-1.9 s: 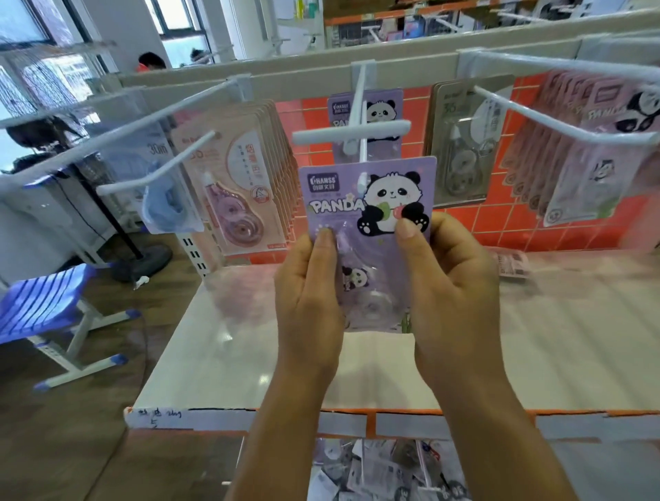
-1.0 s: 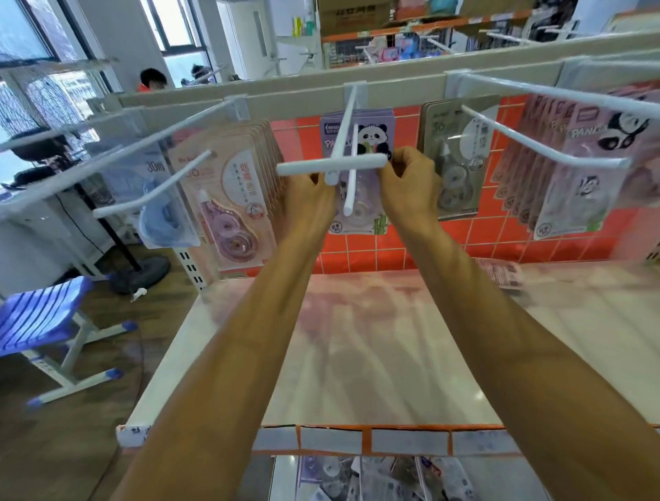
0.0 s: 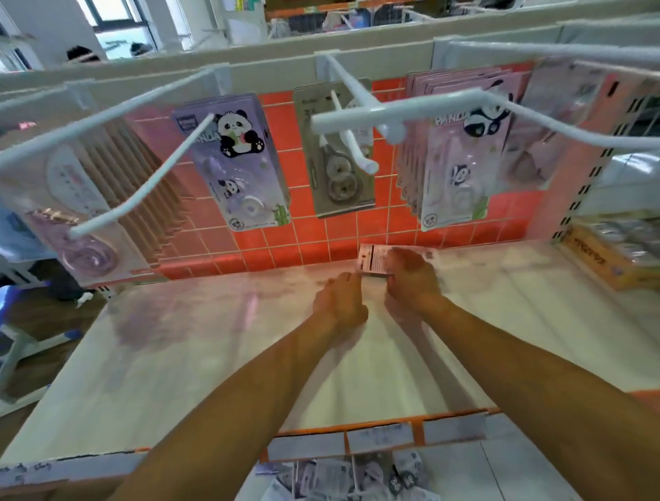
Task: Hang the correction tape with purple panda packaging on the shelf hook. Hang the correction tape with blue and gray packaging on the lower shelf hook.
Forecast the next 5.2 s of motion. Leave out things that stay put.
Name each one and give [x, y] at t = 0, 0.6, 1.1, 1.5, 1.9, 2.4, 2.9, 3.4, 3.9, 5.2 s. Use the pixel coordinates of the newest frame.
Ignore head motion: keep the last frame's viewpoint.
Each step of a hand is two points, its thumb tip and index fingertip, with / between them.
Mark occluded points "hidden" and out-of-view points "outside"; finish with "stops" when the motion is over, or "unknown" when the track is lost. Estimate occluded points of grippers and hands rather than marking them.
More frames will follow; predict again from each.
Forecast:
purple panda correction tape pack: [390, 260] [395, 282] [407, 319] [401, 339] [441, 324] [399, 326] [151, 371] outside [132, 240] hidden
left hand: [362, 305]/[357, 276] [377, 304]/[375, 281] [371, 331]/[372, 311] [370, 330]/[341, 294] [407, 348]/[404, 327] [380, 336]/[377, 317] [263, 369]/[248, 342] [172, 368]/[161, 350] [195, 255]/[204, 261] [263, 440]/[278, 425]
right hand: [390, 269]/[390, 260] [399, 295]/[400, 274] [398, 328]/[405, 320] [410, 331]/[396, 327] [445, 303]/[430, 314] [412, 291]/[394, 289] [254, 250]/[235, 265] [162, 248]/[139, 263] [212, 181]/[205, 189] [287, 431]/[285, 401]

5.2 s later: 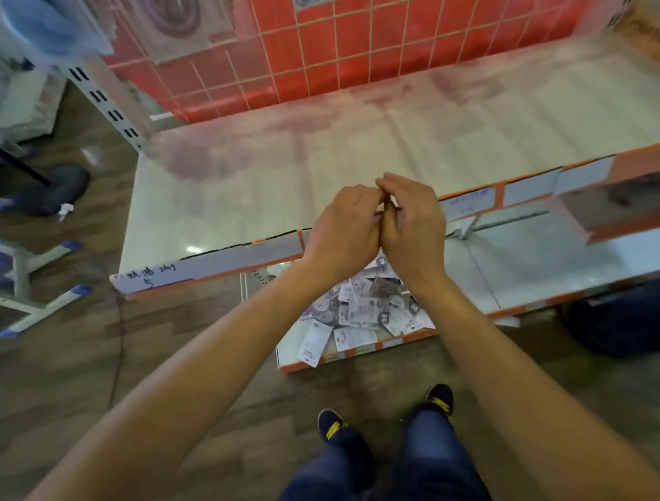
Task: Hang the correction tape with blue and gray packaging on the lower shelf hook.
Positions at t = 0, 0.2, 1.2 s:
left hand: [370, 215]/[378, 204] [382, 232]/[383, 222] [389, 345]/[389, 328]
right hand: [390, 204]/[382, 182] [398, 229]/[391, 208] [403, 342]/[393, 327]

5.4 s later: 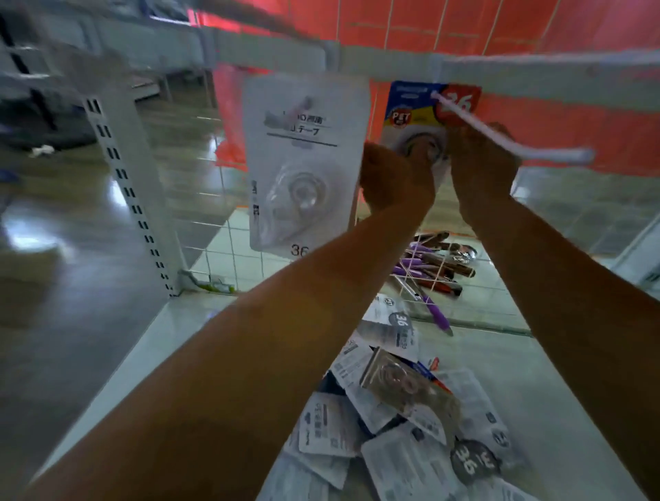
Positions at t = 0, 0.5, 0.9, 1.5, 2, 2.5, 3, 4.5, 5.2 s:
blue and red PET correction tape pack: [426, 134] [413, 163] stops
gray correction tape pack: [410, 393] [410, 393] [397, 384] [387, 352] [387, 369] hidden hidden hidden hidden
left hand: [417, 143]/[363, 145] [390, 335]/[382, 301] [389, 387]/[379, 353] [391, 363]/[384, 353] [370, 399]/[381, 375] [452, 496]/[453, 375] unknown
right hand: [446, 120]/[445, 136] [392, 347]/[396, 329] [402, 419]/[396, 374] [407, 358]/[403, 282] [394, 325]/[387, 319] unknown

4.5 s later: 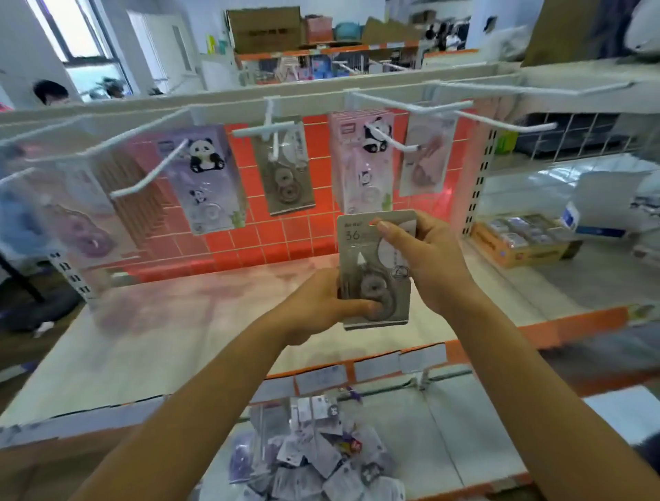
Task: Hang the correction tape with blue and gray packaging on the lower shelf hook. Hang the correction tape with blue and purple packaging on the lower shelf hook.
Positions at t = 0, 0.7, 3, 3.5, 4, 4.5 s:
gray correction tape pack: [375, 269] [292, 226] [282, 165] [283, 171] [283, 171] hidden
left hand: [378, 308]/[386, 283] [299, 273]/[306, 253] [286, 193]/[276, 202] [303, 284]/[289, 272] [285, 387]/[285, 357] [313, 493]/[321, 463]
right hand: [375, 223]/[374, 223] [283, 179]/[281, 178] unknown

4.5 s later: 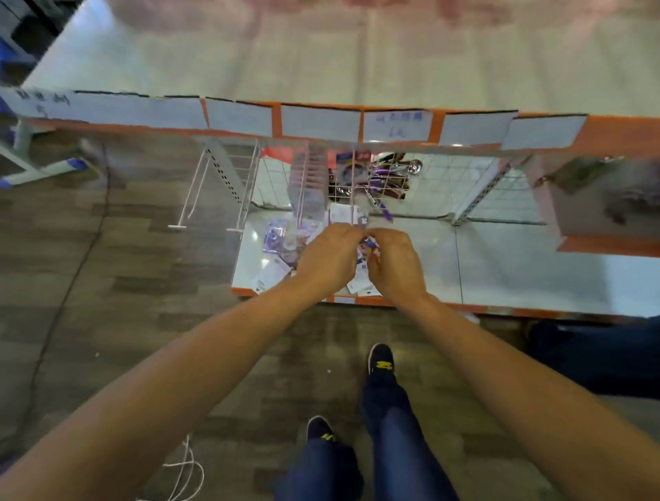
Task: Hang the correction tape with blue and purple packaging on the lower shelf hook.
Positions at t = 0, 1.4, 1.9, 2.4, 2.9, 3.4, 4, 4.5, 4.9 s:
blue and red PET correction tape pack: hidden [367, 269] [361, 263] [361, 274] [356, 249] [356, 234] [356, 223] [353, 176] [353, 162]
left hand: [351, 250]/[363, 231] [361, 284]/[359, 269] [359, 272]/[358, 268] [357, 281]/[357, 273] [350, 271]/[351, 255] [349, 262]/[350, 249] [348, 254]/[350, 241] [348, 208]/[340, 198] unknown
right hand: [370, 255]/[366, 235] [379, 267]/[379, 268] [374, 253]/[374, 251] [374, 253]/[374, 252] [359, 239]/[360, 241] [358, 233]/[358, 236] [358, 223]/[358, 228] [360, 184]/[366, 180] unknown

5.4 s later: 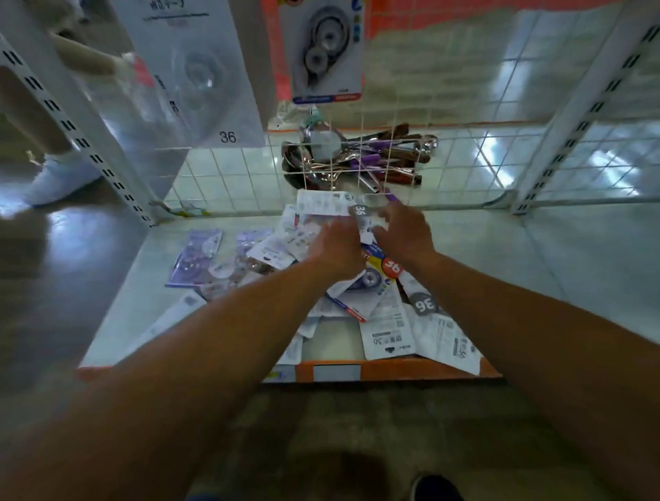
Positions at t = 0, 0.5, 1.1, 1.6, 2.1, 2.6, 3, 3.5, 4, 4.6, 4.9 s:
lavender 36 correction tape pack: [387, 329] [388, 330] [410, 315] [389, 260] [369, 227] [354, 227] [351, 223] hidden hidden hidden hidden
left hand: [358, 251]/[352, 227] [379, 339]/[363, 321] [396, 328]/[382, 324] [343, 254]/[367, 240] [358, 270]/[366, 267] [342, 271]/[352, 260] [330, 276]/[342, 262] unknown
right hand: [376, 222]/[381, 212] [393, 320]/[407, 305] [428, 302]/[431, 296] [422, 265]/[420, 223] [419, 249]/[407, 254] [391, 215]/[378, 217] [391, 157]/[368, 136] unknown

